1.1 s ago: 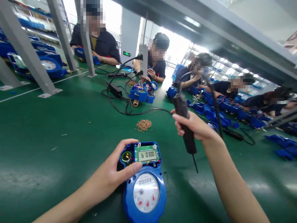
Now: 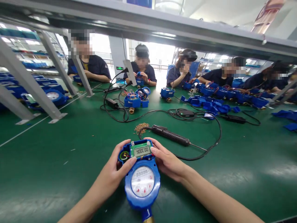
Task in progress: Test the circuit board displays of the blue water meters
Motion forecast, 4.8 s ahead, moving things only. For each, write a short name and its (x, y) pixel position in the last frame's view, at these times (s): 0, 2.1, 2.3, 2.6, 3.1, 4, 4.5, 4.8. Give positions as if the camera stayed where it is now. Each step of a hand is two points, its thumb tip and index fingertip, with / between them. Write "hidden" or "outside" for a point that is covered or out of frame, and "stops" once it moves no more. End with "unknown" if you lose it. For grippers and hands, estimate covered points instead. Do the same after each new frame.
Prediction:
blue water meter: (141, 175) outside stops
blue water meter: (132, 102) (133, 102) (132, 101) (137, 102) (142, 135) (119, 182) (123, 185) (125, 185)
circuit board display in blue holder: hidden hidden hidden hidden (155, 131) (140, 180) (150, 165) (146, 146)
left hand: (134, 155)/(130, 142) (59, 160)/(70, 155) unknown
right hand: (150, 148)/(145, 139) (132, 96)/(131, 99) (134, 95)/(132, 99) (138, 95)/(134, 99) (149, 121)/(141, 128) (152, 218)/(151, 152) (145, 182)/(137, 143) (151, 150)/(130, 133)

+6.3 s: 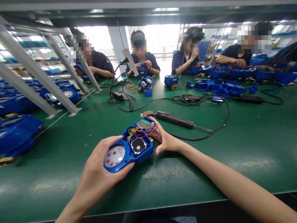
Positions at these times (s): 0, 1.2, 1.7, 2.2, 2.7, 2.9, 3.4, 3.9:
blue water meter: (128, 152) (124, 148) (125, 143) (121, 147) stops
circuit board display in blue holder: (146, 126) (144, 119) stops
left hand: (132, 160)/(122, 138) (123, 143)/(113, 130) unknown
right hand: (154, 155)/(149, 116) (149, 132)/(152, 128) (139, 150)/(136, 143) (133, 158)/(135, 148) (122, 163)/(130, 151) (121, 159)/(129, 148) (121, 159)/(131, 145) (120, 161)/(127, 146)

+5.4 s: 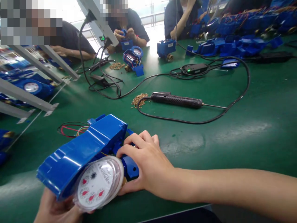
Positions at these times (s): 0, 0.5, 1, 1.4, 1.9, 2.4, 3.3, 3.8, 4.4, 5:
blue water meter: (90, 164) (89, 164) (89, 164) (89, 168) (103, 171) (104, 171) (63, 189) (76, 183) (121, 161) (100, 167)
circuit board display in blue holder: (97, 121) (97, 121) (97, 121) (97, 121) (97, 121) (97, 121) (96, 119) (109, 102) (117, 92) (121, 98)
right hand: (110, 199)/(118, 159) (109, 191)/(120, 161) (126, 182)/(125, 154) (133, 175)/(133, 141) (139, 156)/(143, 148) (102, 120)/(110, 119) (71, 106)/(82, 124) (82, 118)/(88, 83) (101, 118)/(98, 63) (103, 134)/(78, 66)

